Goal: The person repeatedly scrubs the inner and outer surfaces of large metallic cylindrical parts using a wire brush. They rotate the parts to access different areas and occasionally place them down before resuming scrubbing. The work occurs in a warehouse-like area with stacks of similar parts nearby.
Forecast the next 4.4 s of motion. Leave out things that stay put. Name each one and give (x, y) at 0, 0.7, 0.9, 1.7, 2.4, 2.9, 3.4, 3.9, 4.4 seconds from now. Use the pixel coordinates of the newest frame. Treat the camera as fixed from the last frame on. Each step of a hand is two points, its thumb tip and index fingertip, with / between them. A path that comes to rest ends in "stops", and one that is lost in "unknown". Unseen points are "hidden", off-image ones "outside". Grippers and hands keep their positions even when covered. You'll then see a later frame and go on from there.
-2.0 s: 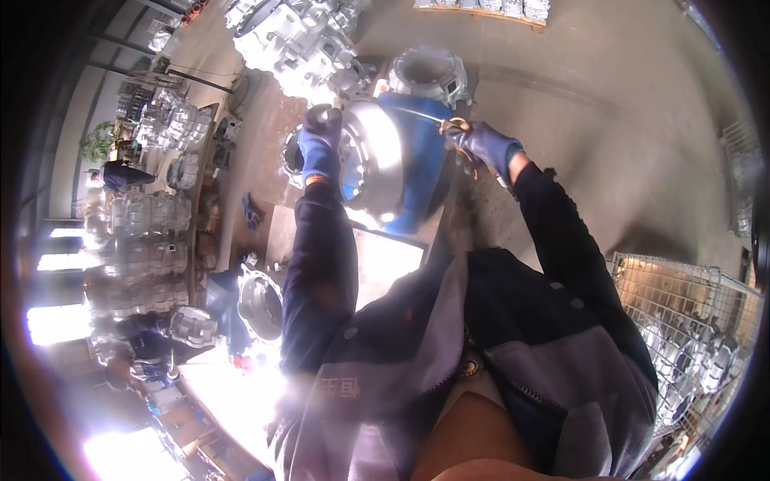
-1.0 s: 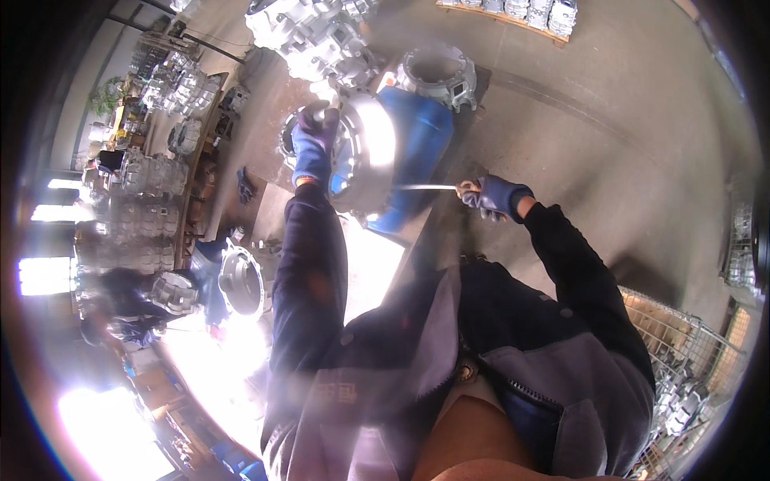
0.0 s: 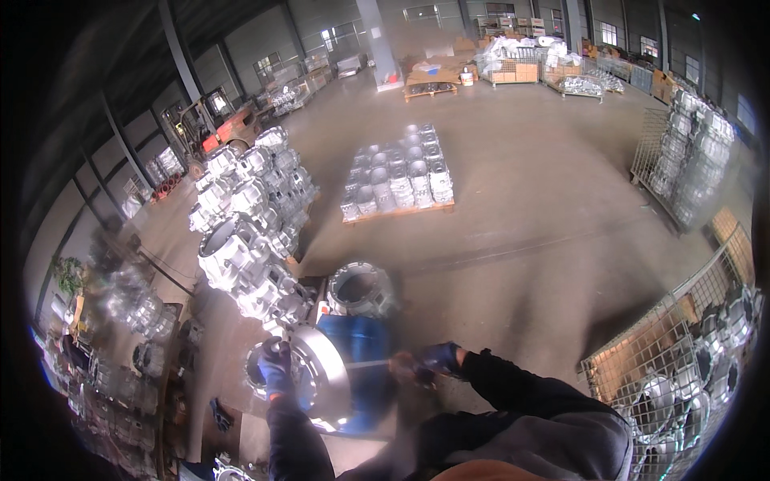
orange-handled cleaning tool with long thin metal shaft: (397, 362) (410, 361) (388, 346) (394, 407) (389, 407) (387, 380) (386, 376) (379, 375) (381, 368)
left hand: (283, 344)/(275, 341) (287, 338)/(282, 333) (286, 334)/(282, 329) (278, 327)/(277, 322) (278, 331)/(278, 327) (275, 340)/(278, 333) (280, 335)/(282, 330) stops
right hand: (407, 368)/(397, 365) (423, 371)/(411, 367) (391, 361)/(386, 357) (407, 426)/(392, 409) (391, 422)/(383, 406) (383, 393)/(379, 380) (383, 387)/(383, 380) (380, 385)/(378, 383) (381, 376)/(380, 379)

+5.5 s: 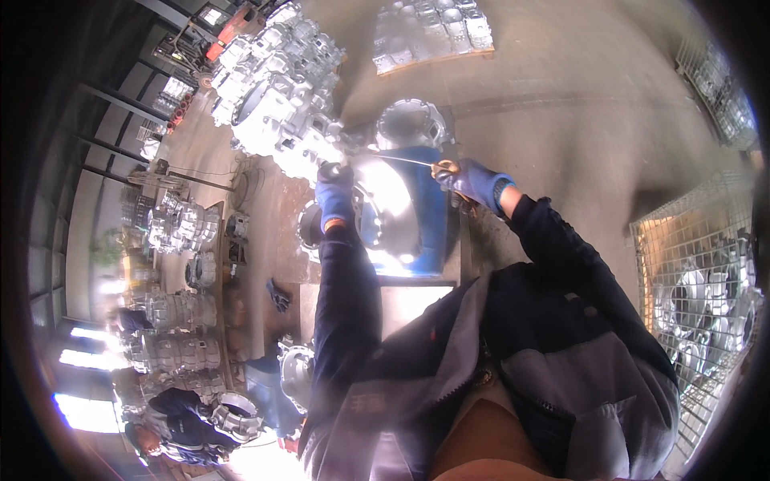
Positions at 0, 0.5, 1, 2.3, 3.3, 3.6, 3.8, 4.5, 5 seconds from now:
orange-handled cleaning tool with long thin metal shaft: (439, 166) (445, 160) (439, 163) (451, 172) (459, 182) (462, 180) (459, 182) (457, 187) (483, 221)
right hand: (442, 187)/(427, 175) (442, 175)/(439, 167) (430, 169)/(429, 171) (450, 186)/(444, 181) (457, 194)/(453, 196) (457, 193)/(455, 197) (457, 193)/(455, 197) (456, 194)/(455, 201) (483, 228)/(482, 230)

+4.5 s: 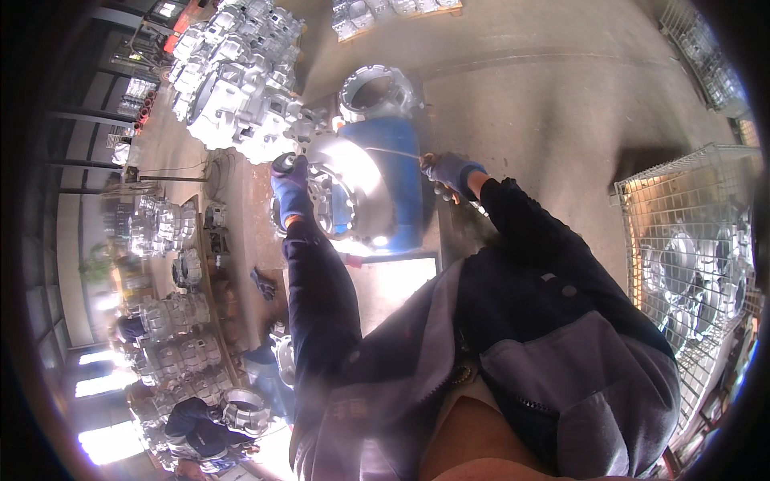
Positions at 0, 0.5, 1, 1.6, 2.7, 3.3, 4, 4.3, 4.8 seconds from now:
orange-handled cleaning tool with long thin metal shaft: (427, 160) (458, 194) (479, 235) (480, 239) (458, 210) (445, 191) (447, 171) (436, 176) (438, 178)
right hand: (427, 167)/(426, 175) (459, 202)/(459, 203) (493, 261)/(478, 241) (498, 260)/(481, 243) (465, 235)/(453, 216) (446, 212)/(439, 202) (445, 187)/(441, 181) (436, 190)/(430, 183) (438, 186)/(422, 182)

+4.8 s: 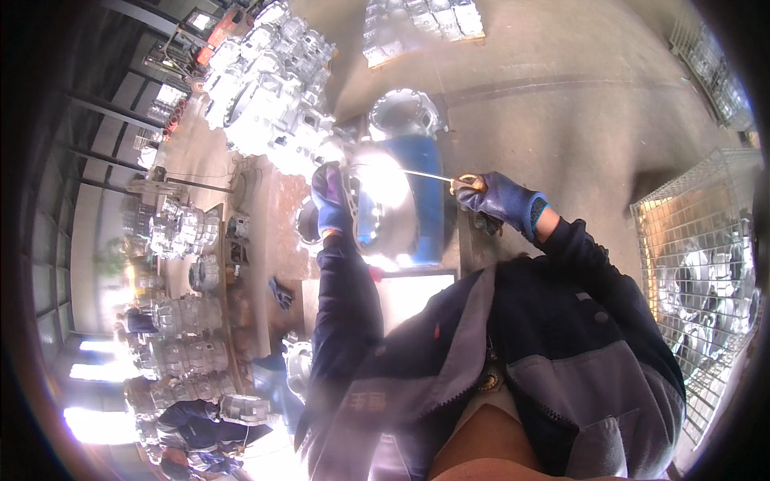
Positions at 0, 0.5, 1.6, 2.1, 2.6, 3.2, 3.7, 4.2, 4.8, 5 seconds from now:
orange-handled cleaning tool with long thin metal shaft: (460, 183) (459, 167) (452, 161) (455, 160) (455, 159) (461, 174) (468, 177) (463, 177) (487, 217) (498, 239)
right hand: (460, 190)/(446, 188) (458, 182)/(451, 175) (448, 168)/(451, 174) (449, 175)/(435, 159) (456, 171)/(448, 164) (463, 180)/(460, 187) (463, 190)/(465, 197) (462, 184)/(464, 193) (483, 221)/(483, 227) (505, 250)/(502, 250)

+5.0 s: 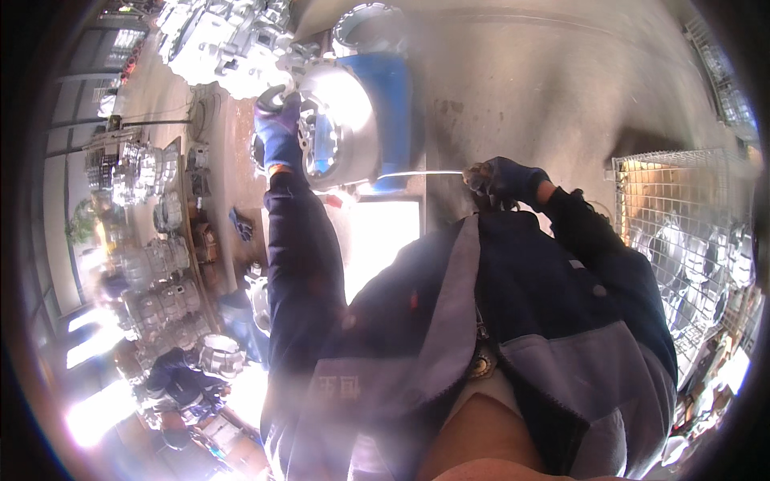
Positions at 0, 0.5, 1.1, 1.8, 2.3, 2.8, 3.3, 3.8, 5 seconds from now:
large silver cylindrical metal housing: (334, 129) (333, 131) (332, 131) (333, 132) (334, 129) (336, 132) (336, 131) (334, 128) (311, 141)
orange-handled cleaning tool with long thin metal shaft: (469, 173) (448, 105) (439, 99) (438, 101) (426, 78) (441, 84) (433, 95) (410, 74) (519, 85)
left hand: (296, 95)/(283, 88) (295, 96)/(286, 87) (286, 94)/(287, 91) (282, 91)/(286, 87) (295, 95)/(286, 89) (294, 94)/(284, 90) (292, 98)/(283, 94) (278, 98)/(276, 88) (243, 171)/(250, 164)
right hand: (476, 187)/(473, 186) (455, 120)/(447, 125) (439, 103)/(434, 115) (439, 97)/(432, 110) (419, 81)/(419, 90) (433, 89)/(435, 96) (428, 104)/(429, 105) (416, 91)/(416, 91) (527, 82)/(519, 92)

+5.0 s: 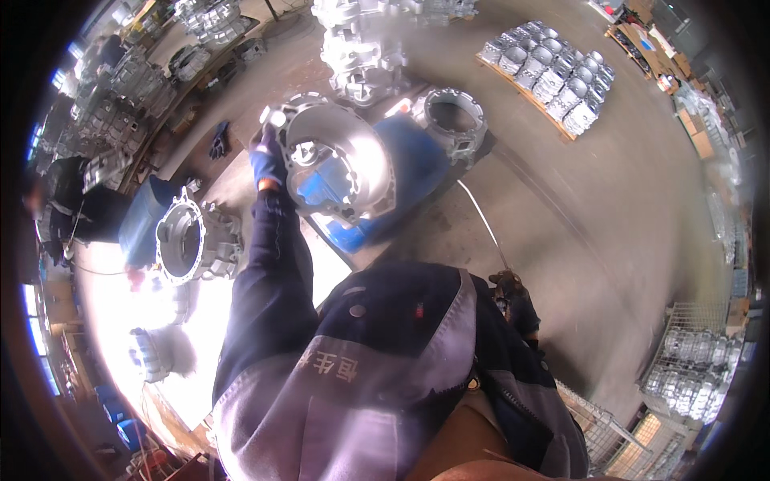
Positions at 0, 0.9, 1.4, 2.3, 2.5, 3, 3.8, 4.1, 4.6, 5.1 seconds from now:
large silver cylindrical metal housing: (333, 159) (350, 172) (349, 172) (290, 138) (292, 119) (295, 109) (302, 113) stops
orange-handled cleaning tool with long thin metal shaft: (504, 272) (476, 180) (509, 242) (494, 243) (492, 250) (503, 263) (472, 244) (446, 257) (446, 265) (411, 263)
left hand: (268, 124)/(278, 123) (342, 226)/(327, 215) (364, 235)/(357, 211) (267, 119)/(276, 123) (273, 88)/(276, 97) (316, 126)/(312, 121) (285, 259)/(273, 250) (291, 293)/(277, 285) (260, 225)/(245, 222) (244, 229)/(236, 229)
right hand: (511, 276)/(499, 275) (469, 192)/(475, 197) (509, 250)/(497, 252) (489, 252)/(485, 249) (489, 257)/(486, 255) (491, 261)/(489, 260) (467, 251)/(461, 247) (440, 265)/(436, 261) (437, 270)/(438, 274) (392, 282)/(403, 275)

